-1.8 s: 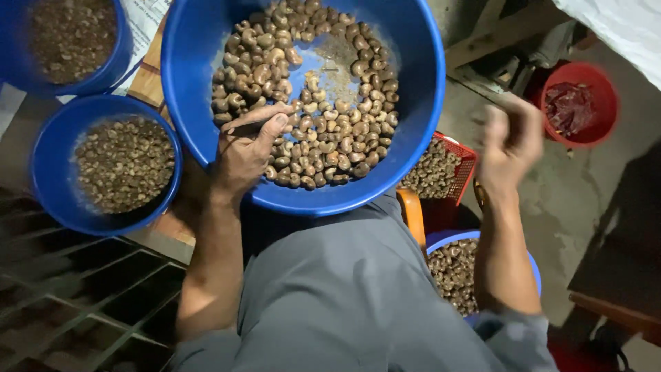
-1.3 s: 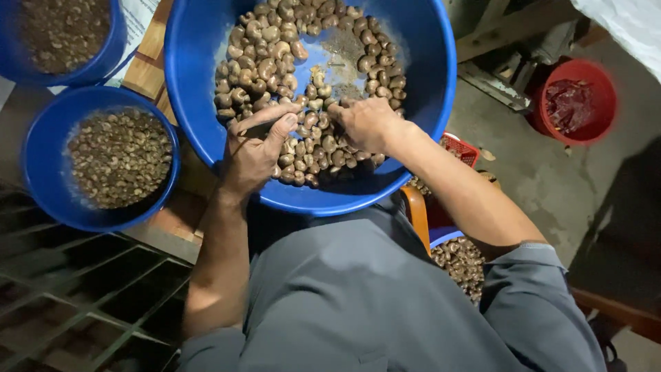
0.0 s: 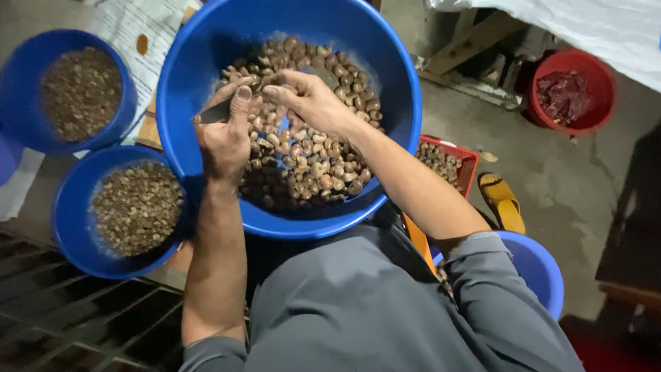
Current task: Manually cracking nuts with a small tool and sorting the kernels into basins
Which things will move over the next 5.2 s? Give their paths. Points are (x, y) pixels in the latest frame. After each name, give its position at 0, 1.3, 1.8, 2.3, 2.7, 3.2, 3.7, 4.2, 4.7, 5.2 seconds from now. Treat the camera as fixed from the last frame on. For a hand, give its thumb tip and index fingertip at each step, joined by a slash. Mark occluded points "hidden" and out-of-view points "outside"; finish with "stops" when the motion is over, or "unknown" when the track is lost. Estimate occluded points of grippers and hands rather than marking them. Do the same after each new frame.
small dark knife: (217, 112) (226, 117) (224, 118) (225, 117) (220, 115) (227, 118) (220, 119) (219, 116) (222, 115) (239, 115)
brown cashew nut: (259, 89) (266, 100) (267, 99) (271, 100) (268, 97) (272, 99) (268, 96) (267, 93) (285, 85) hidden
left hand: (244, 88)/(249, 83) (257, 100)/(264, 92) (255, 100)/(262, 92) (259, 100)/(266, 91) (255, 97)/(262, 88) (260, 100)/(267, 91) (253, 100)/(258, 89) (250, 98)/(259, 89) (251, 98)/(257, 90) (258, 96)/(261, 118)
right hand: (267, 91)/(262, 92) (272, 108)/(266, 82) (275, 110)/(264, 85) (276, 109)/(269, 90) (273, 105)/(270, 100) (275, 105)/(285, 108) (268, 105)/(268, 91) (265, 102)/(280, 97) (286, 94)/(296, 93) (461, 177)/(464, 171)

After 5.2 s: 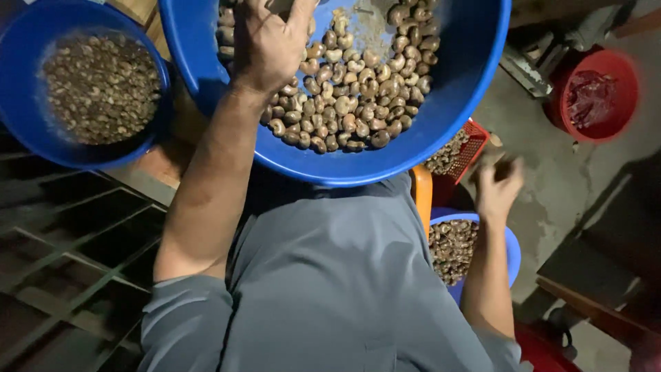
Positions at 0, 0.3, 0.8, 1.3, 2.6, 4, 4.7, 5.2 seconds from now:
small dark knife: (279, 5) (290, 8) (296, 12) (298, 13) outside outside outside outside
left hand: outside/(305, 19) outside/(325, 9) (322, 1)/outside (323, 1)/outside outside outside outside outside
right hand: (488, 159)/(493, 154) (469, 225)/(473, 229) (509, 136)/(514, 131) (379, 92)/(357, 64) outside outside outside outside

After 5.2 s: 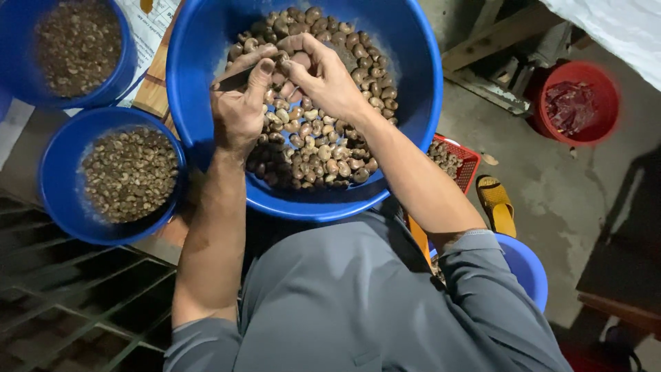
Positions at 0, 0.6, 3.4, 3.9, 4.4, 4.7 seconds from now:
small dark knife: (236, 80) (236, 82) (255, 88) (255, 89) (252, 89) (248, 89)
brown cashew nut: (283, 57) (296, 51) hidden hidden hidden hidden
left hand: (271, 61)/(275, 52) (267, 62)/(270, 51) (280, 69)/(286, 65) (284, 71)/(289, 67) (277, 73)/(285, 68) (270, 73)/(276, 62)
right hand: (285, 62)/(277, 54) (304, 59)/(297, 39) unknown

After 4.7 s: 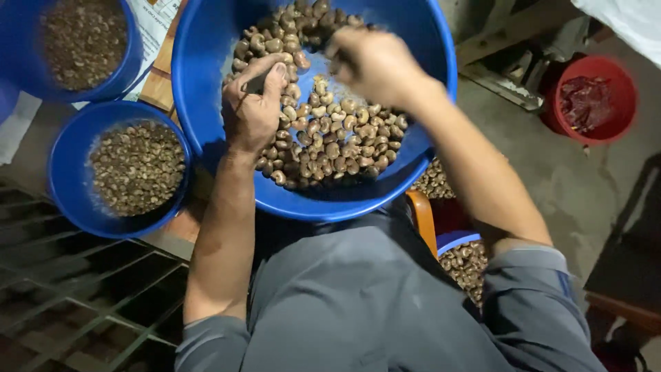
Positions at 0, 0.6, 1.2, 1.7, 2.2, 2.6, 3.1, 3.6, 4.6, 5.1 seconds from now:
left hand: (278, 67)/(284, 55) (272, 68)/(276, 60) (281, 65)/(288, 56) (289, 68)/(299, 62) (286, 62)/(292, 57) (286, 64)/(293, 57) (290, 69)/(298, 58) (283, 62)/(289, 54) stops
right hand: (345, 64)/(334, 55) (287, 87)/(281, 66) (294, 73)/(294, 53) (300, 74)/(299, 55) (296, 77)/(302, 60) (296, 76)/(307, 74) (295, 75)/(292, 51) (297, 74)/(303, 54) (470, 184)/(475, 190) (468, 250)/(477, 244)

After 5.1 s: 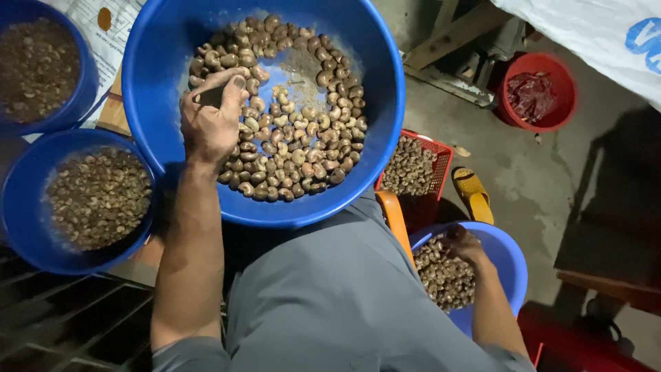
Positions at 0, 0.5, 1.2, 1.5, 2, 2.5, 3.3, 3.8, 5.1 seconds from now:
small dark knife: (212, 96) (190, 92) (188, 100) (184, 98) (187, 95) (194, 93) (194, 91) (196, 91) (178, 90)
left hand: (238, 77)/(242, 69) (210, 69)/(211, 56) (196, 66)/(197, 53) (196, 69)/(197, 58) (198, 67)/(197, 57) (222, 68)/(230, 60) (227, 69)/(234, 62) (227, 70)/(233, 63) (210, 62)/(223, 56)
right hand: (441, 242)/(449, 236) (405, 112)/(407, 106) (225, 115)/(222, 110) (230, 100)/(227, 93) (237, 123)/(236, 116) (244, 66)/(236, 44) (241, 74)/(232, 36) (239, 82)/(236, 39) (237, 61)/(233, 56)

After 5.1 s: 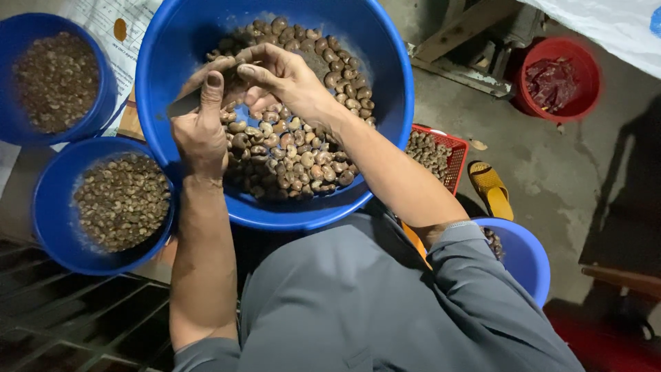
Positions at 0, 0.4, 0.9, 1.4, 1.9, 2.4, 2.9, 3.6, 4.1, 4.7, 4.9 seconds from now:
small dark knife: (186, 103) (184, 103) (194, 102) (208, 102) (216, 96) (214, 85) (212, 76) (191, 76) stops
brown cashew nut: hidden hidden hidden hidden hidden hidden hidden (247, 41) (246, 51) (247, 60) (243, 60)
left hand: (216, 74)/(228, 67) (213, 75)/(225, 67) (220, 76)/(227, 67) (228, 79)/(235, 66) (238, 75)/(247, 71) (217, 61)/(232, 64) (222, 58)/(226, 63) (226, 52)/(235, 45) (226, 54)/(238, 46) (232, 61)/(242, 50) (227, 60)/(240, 51)
right hand: (243, 70)/(239, 65) (241, 73)/(235, 63) (255, 69)/(248, 65) (448, 181)/(443, 190) (467, 250)/(475, 251) (338, 102)/(337, 93) (270, 83)/(257, 66) (252, 49)/(241, 31) (246, 64)/(239, 42) (240, 71)/(251, 55) (237, 72)/(253, 62)

